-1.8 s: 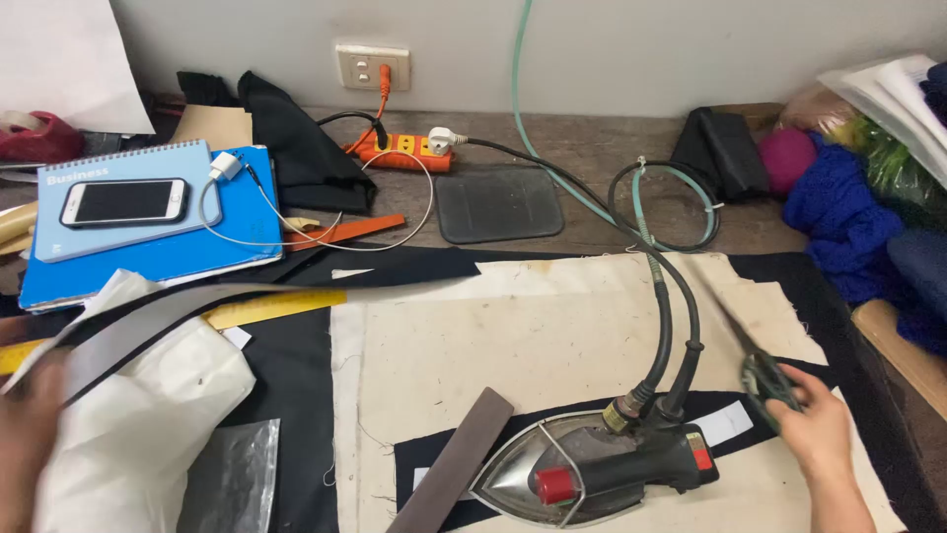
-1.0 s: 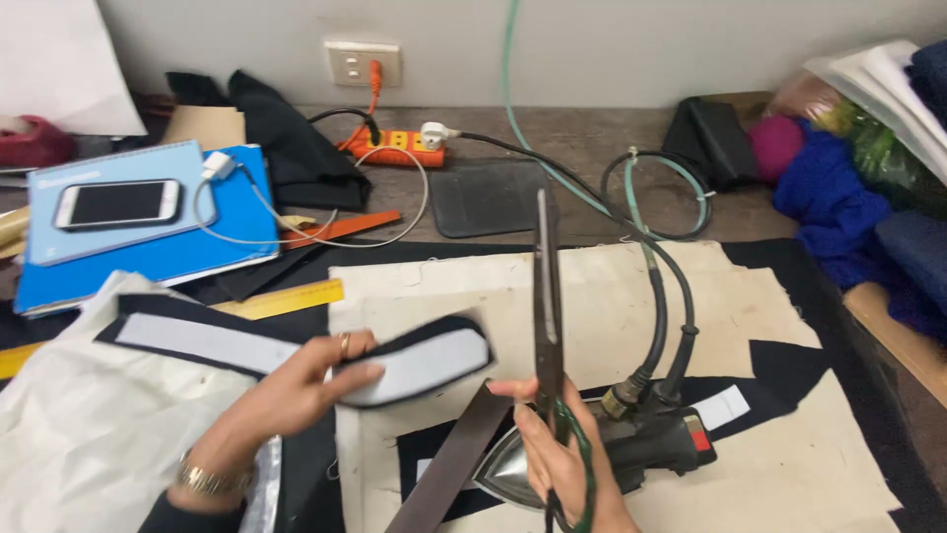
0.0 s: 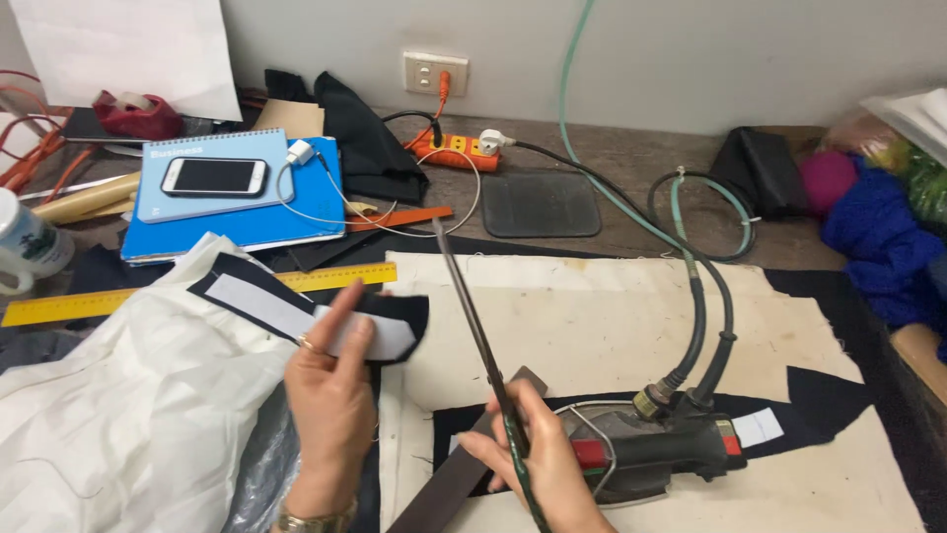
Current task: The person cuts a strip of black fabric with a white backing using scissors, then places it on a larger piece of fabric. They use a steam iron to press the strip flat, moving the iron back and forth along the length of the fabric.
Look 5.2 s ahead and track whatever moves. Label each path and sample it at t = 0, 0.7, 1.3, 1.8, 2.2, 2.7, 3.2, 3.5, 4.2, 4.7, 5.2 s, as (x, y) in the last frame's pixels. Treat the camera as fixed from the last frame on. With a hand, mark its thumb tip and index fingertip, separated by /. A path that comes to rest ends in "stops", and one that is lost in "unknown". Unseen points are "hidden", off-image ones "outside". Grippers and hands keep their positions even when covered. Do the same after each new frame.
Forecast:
large green-handled scissors: (493, 378) (428, 400) (430, 389) (444, 396) (448, 396) stops
narrow black fabric strip with white backing: (315, 315) (298, 300) (305, 307) (308, 309) (310, 310) (312, 311) (313, 310) (315, 310) (318, 316) (322, 317) (327, 311)
left hand: (368, 319)/(359, 285) (355, 316)/(322, 276) (368, 322)/(330, 281) (370, 329)/(352, 276) (379, 332)/(354, 276) (380, 337)/(355, 280) (382, 338)/(357, 281) (373, 329)/(360, 283) (390, 351)/(350, 282) (395, 351)/(355, 282) (393, 346)/(352, 273)
right hand: (462, 435)/(489, 417) (446, 412)/(427, 447) (441, 428)/(429, 448) (475, 440)/(450, 440) (477, 405)/(458, 437) (469, 447)/(463, 454) (461, 437)/(458, 449) (461, 439)/(459, 455) (469, 408)/(467, 447) (460, 432)/(446, 432) (469, 399)/(458, 435)

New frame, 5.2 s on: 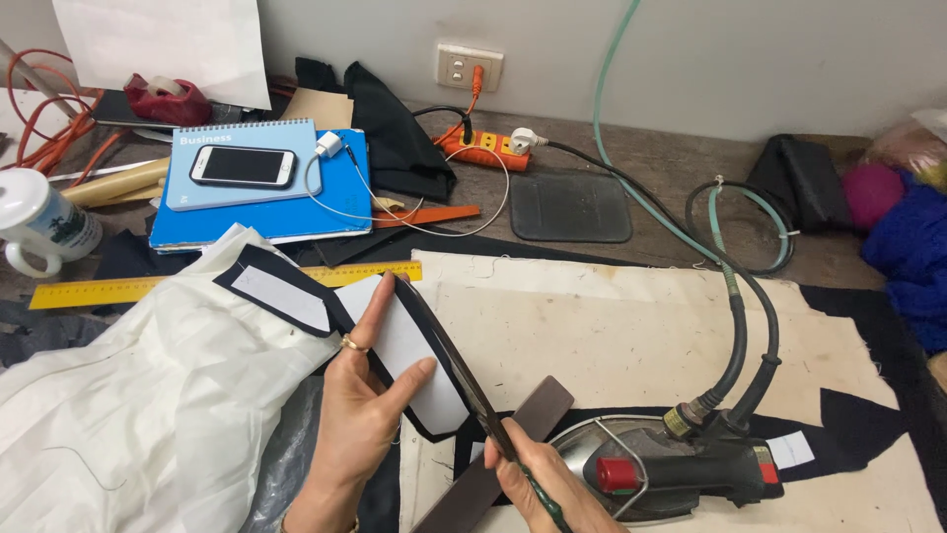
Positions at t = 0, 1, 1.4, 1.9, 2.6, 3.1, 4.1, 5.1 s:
narrow black fabric strip with white backing: (363, 318) (364, 323) (360, 316) (382, 328) (371, 326) (368, 342) (398, 360) (408, 364)
left hand: (430, 358)/(389, 279) (439, 372)/(386, 278) (399, 333)/(390, 280) (429, 360)/(381, 274) (381, 326)/(373, 275) (366, 328)/(376, 288) (422, 375)/(377, 287) (425, 364)/(380, 280)
right hand: (498, 411)/(485, 448) (489, 448)/(482, 456) (490, 446)/(469, 442) (494, 414)/(482, 441) (491, 444)/(477, 432) (500, 421)/(480, 456) (487, 423)/(487, 460) (485, 408)/(481, 450)

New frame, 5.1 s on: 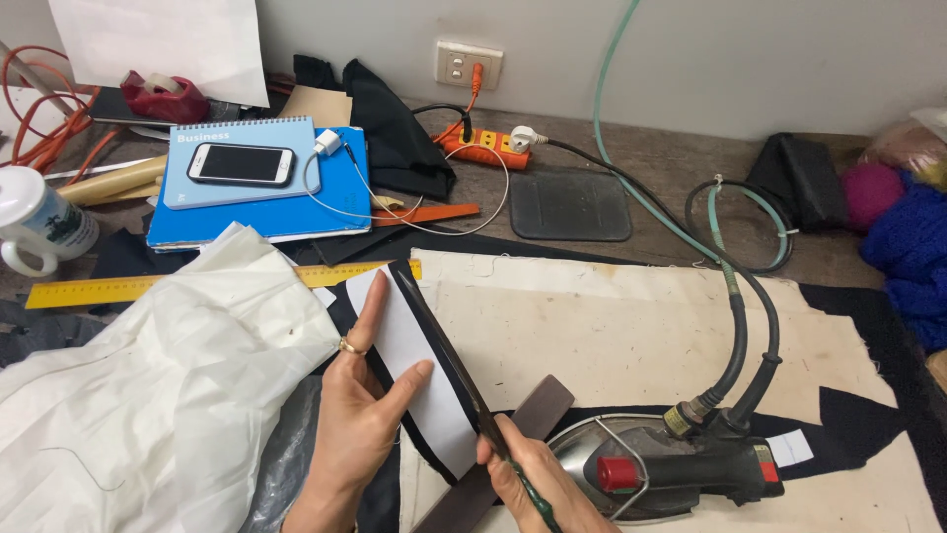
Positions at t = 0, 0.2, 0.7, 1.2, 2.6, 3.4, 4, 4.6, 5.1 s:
narrow black fabric strip with white backing: (410, 363) (412, 363) (415, 367) (414, 377) (411, 382) (431, 395) (423, 395) (445, 418) (438, 420)
left hand: (427, 363)/(381, 279) (432, 370)/(381, 285) (431, 373)/(383, 288) (405, 322)/(376, 259) (381, 299)/(370, 254) (420, 346)/(384, 285) (398, 308)/(372, 252) (424, 348)/(387, 289) (402, 305)/(384, 255)
right hand: (486, 407)/(482, 449) (485, 423)/(486, 461) (484, 446)/(451, 435) (493, 457)/(480, 456) (485, 452)/(467, 461) (483, 449)/(472, 457) (481, 407)/(477, 447) (482, 449)/(450, 425) (489, 450)/(468, 458)

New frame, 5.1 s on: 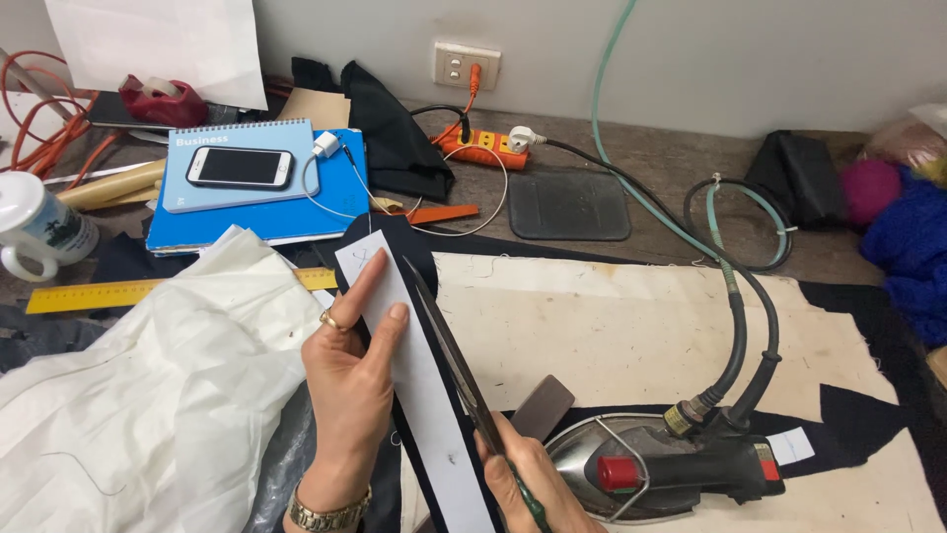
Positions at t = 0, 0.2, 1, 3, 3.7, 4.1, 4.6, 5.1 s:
large green-handled scissors: (472, 394) (474, 388) (472, 384) (515, 285) stops
narrow black fabric strip with white backing: (436, 422) (449, 426) (451, 435) (63, 476) (297, 386) (394, 418) (409, 480) outside
thin black fabric offcut: hidden hidden hidden (400, 353) (452, 302) (560, 288) (435, 265) (367, 291)
left hand: (400, 307)/(381, 258) (419, 329)/(390, 274) (426, 352)/(399, 301) (72, 508)/(27, 439) (297, 416)/(270, 335) (397, 436)/(379, 416) (387, 515)/(383, 486) unknown
right hand: (487, 451)/(467, 460) (487, 452)/(454, 428) (479, 442)/(449, 413) (429, 360)/(420, 366) (465, 297)/(470, 293) (571, 283)/(580, 283) (439, 257)/(439, 254) (347, 294)/(366, 302)

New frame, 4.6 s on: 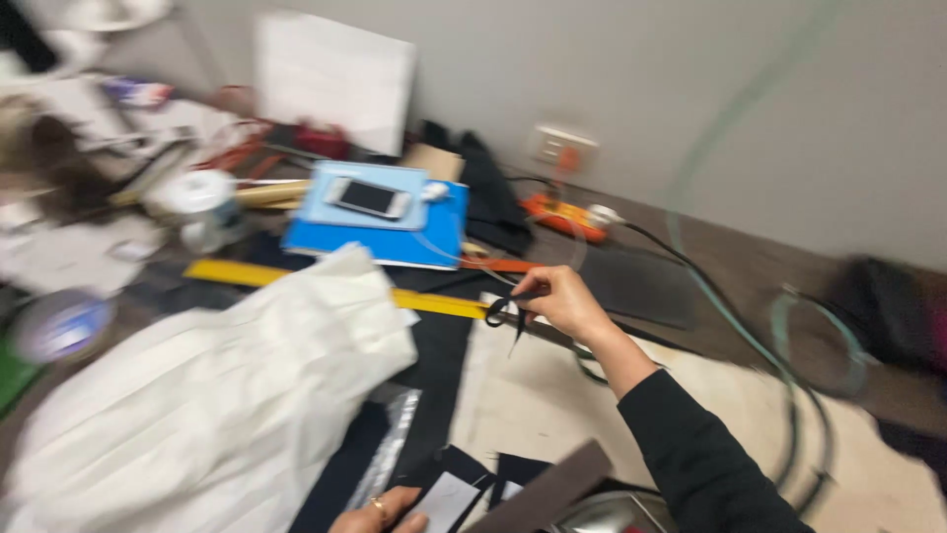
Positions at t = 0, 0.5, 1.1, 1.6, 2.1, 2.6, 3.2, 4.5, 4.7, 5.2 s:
narrow black fabric strip with white backing: (444, 496) outside outside outside outside outside outside stops
thin black fabric offcut: (506, 309) (444, 317) (445, 327) stops
right hand: (515, 303)/(516, 300) (433, 316)/(445, 327) outside outside outside outside outside outside outside outside

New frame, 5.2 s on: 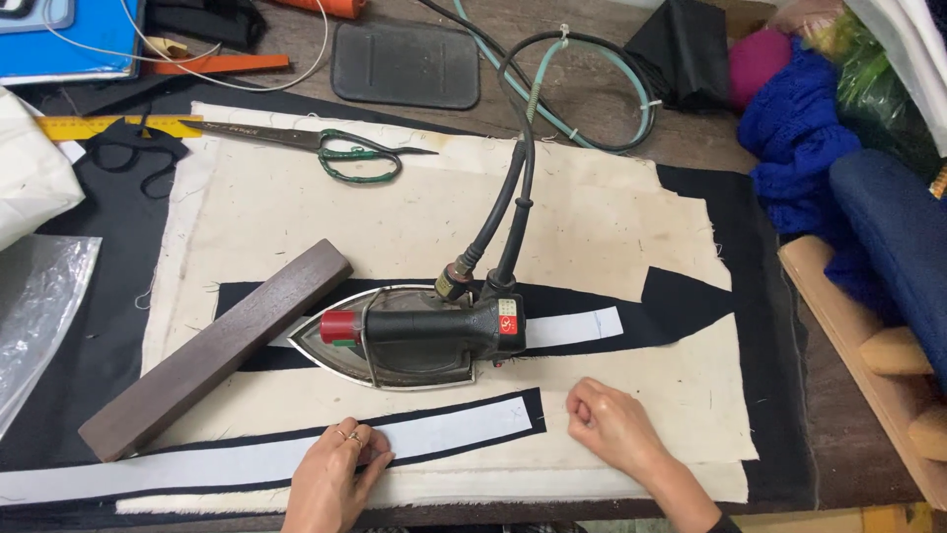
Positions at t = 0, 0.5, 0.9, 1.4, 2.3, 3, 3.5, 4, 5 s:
long dark brown wooden block: (216, 351) (216, 351) (216, 351) (216, 351) (202, 345) (188, 335) (170, 309) (217, 316) (151, 285)
left hand: (391, 454)/(381, 456) (435, 465)/(433, 447) (469, 446)/(467, 439) (118, 213)/(124, 218) (258, 360)/(228, 304) (235, 347)/(211, 298) (219, 345)/(201, 291) (258, 351)/(244, 296) (189, 317)/(166, 264)
right hand: (580, 418)/(574, 418) (582, 434)/(580, 436) (483, 443)/(489, 446) (450, 304)/(453, 316) (363, 355)/(386, 321) (342, 372)/(394, 336) (349, 358)/(413, 329) (340, 357)/(411, 329) (371, 368)/(406, 335)

